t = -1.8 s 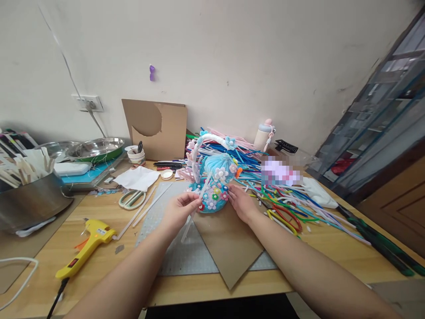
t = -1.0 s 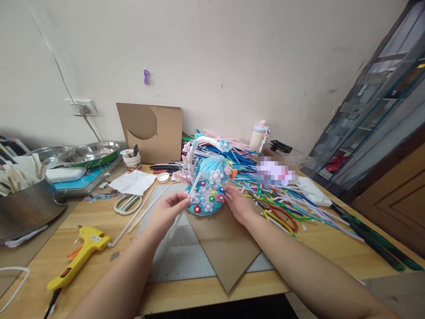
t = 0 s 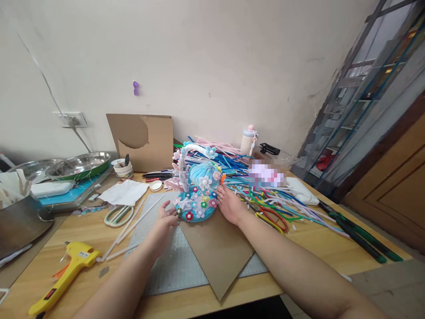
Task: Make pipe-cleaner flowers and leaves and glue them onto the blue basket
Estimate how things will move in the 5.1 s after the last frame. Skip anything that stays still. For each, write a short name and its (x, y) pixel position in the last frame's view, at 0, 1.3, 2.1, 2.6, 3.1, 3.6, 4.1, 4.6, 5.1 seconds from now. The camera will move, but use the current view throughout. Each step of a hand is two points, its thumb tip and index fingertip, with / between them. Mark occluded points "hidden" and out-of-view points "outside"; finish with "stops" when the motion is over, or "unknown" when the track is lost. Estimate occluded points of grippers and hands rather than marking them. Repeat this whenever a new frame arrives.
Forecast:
left hand: (178, 221)/(173, 200) (174, 208)/(170, 191) (168, 210)/(165, 197) (170, 209)/(167, 198) (171, 210)/(168, 199) (172, 211)/(170, 200) (174, 214)/(171, 201) (170, 208)/(168, 196) (170, 210)/(169, 199)
right hand: (224, 184)/(215, 186) (219, 197)/(215, 195) (221, 193)/(218, 191) (219, 193)/(217, 191) (219, 193)/(215, 191) (219, 191)/(215, 190) (220, 184)/(214, 183) (220, 195)/(215, 193) (218, 193)/(213, 190)

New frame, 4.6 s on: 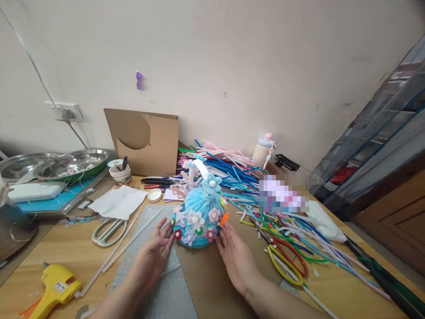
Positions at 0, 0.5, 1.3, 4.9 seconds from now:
left hand: (167, 238)/(167, 217) (168, 243)/(168, 222) (170, 257)/(173, 235) unknown
right hand: (230, 226)/(223, 219) (227, 221)/(221, 214) (227, 209)/(224, 205) (236, 174)/(233, 173)

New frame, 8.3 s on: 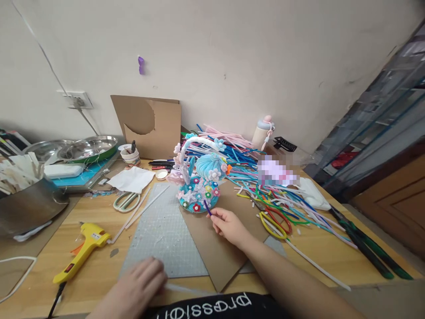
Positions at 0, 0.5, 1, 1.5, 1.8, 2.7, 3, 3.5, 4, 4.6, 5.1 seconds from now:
translucent glue stick: (174, 287) (194, 228) (193, 221) (192, 233) (201, 245) (199, 250) (194, 237) (195, 249) (189, 236) (195, 251) (192, 240)
purple pipe cleaner: (212, 217) (201, 237) (205, 226) (222, 246) (207, 245) (219, 242) (242, 229) (200, 246) (196, 233) (200, 248) (199, 236)
left hand: (158, 284)/(163, 285) (189, 247)/(192, 232) (197, 226)/(200, 225) (198, 230)/(191, 242) (205, 250)/(199, 258) (205, 246)/(199, 258) (199, 231)/(191, 245) (199, 240)/(198, 256) (194, 228)/(189, 243) (200, 247)/(193, 261) (196, 232)/(196, 246)
right hand: (211, 216)/(209, 220) (196, 236)/(197, 249) (199, 220)/(199, 233) (198, 233)/(204, 241) (207, 244)/(212, 246) (203, 248)/(207, 244) (204, 239)/(206, 246) (200, 244)/(204, 243) (202, 238)/(199, 243) (205, 247)/(206, 253) (208, 239)/(204, 242)

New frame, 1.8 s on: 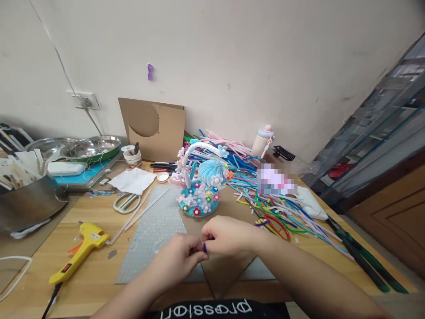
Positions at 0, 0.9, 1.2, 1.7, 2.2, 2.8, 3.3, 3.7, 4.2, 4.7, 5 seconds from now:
translucent glue stick: (201, 248) (200, 253) (195, 240) (196, 251) (190, 239) (195, 254) (193, 243) (194, 248) (196, 257) (193, 255) (191, 252)
purple pipe cleaner: (207, 248) (220, 246) (243, 234) (201, 249) (197, 236) (201, 251) (201, 239) (202, 241) (203, 248) (205, 238) (204, 235)
left hand: (205, 253)/(199, 261) (206, 249)/(200, 261) (201, 234)/(191, 248) (201, 243)/(198, 259) (195, 231)/(190, 246) (200, 250)/(193, 264) (198, 234)/(197, 249) (198, 234)/(198, 250) (206, 245)/(200, 260) (202, 232)/(202, 238) (202, 230)/(203, 238)
right hand: (207, 247)/(212, 249) (204, 251)/(207, 247) (205, 243)/(206, 249) (201, 247)/(205, 247) (203, 241)/(200, 246) (206, 251)/(207, 256) (209, 242)/(205, 245) (211, 242)/(208, 246) (206, 247)/(206, 243) (205, 236)/(207, 240) (206, 235)/(206, 234)

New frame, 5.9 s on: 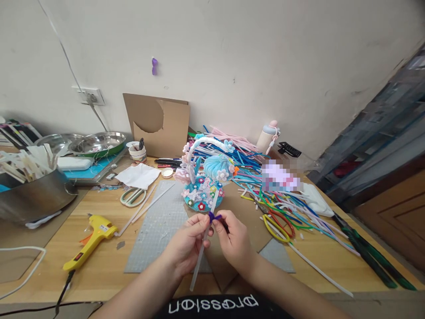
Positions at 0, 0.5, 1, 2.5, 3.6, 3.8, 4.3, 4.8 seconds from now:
translucent glue stick: (203, 243) (204, 239) (202, 227) (203, 260) (160, 228) stops
purple pipe cleaner: (216, 219) (214, 220) (221, 236) (230, 250) (228, 235) (222, 236) (227, 220) (214, 221)
left hand: (213, 218)/(208, 223) (211, 218)/(209, 224) (205, 213)/(204, 221) (206, 245)/(202, 246) (187, 238)/(189, 221) (215, 247)/(219, 239) (211, 231)/(212, 223) (199, 214)/(200, 209)
right hand: (215, 222)/(213, 222) (212, 224)/(211, 229) (215, 216)/(212, 215) (207, 250)/(211, 250) (214, 237)/(205, 239) (212, 239)/(204, 250) (248, 212)/(240, 210) (228, 225)/(219, 216)

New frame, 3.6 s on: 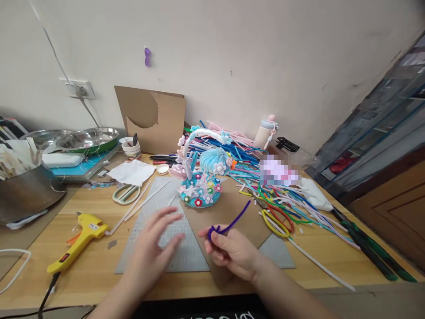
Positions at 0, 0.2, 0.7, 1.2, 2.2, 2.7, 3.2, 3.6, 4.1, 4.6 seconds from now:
purple pipe cleaner: (226, 229) (219, 231) (224, 214) (211, 215) (207, 217) (206, 222) (209, 226) (205, 222) (200, 212) (211, 212)
left hand: (182, 234)/(184, 216) (211, 242)/(216, 234) (207, 226)/(209, 218) (195, 208)/(196, 203) (202, 221)/(206, 217) (206, 226)/(209, 225) (207, 227)/(207, 235) (206, 222)/(207, 229) (198, 214)/(200, 214) (203, 216)/(199, 219)
right hand: (211, 233)/(201, 235) (208, 235)/(200, 247) (246, 205)/(238, 204) (225, 220)/(216, 210) (216, 208)/(223, 224) (211, 216)/(211, 221) (216, 215)/(211, 216) (211, 214)/(209, 215) (204, 218)/(205, 227) (224, 210)/(231, 219)

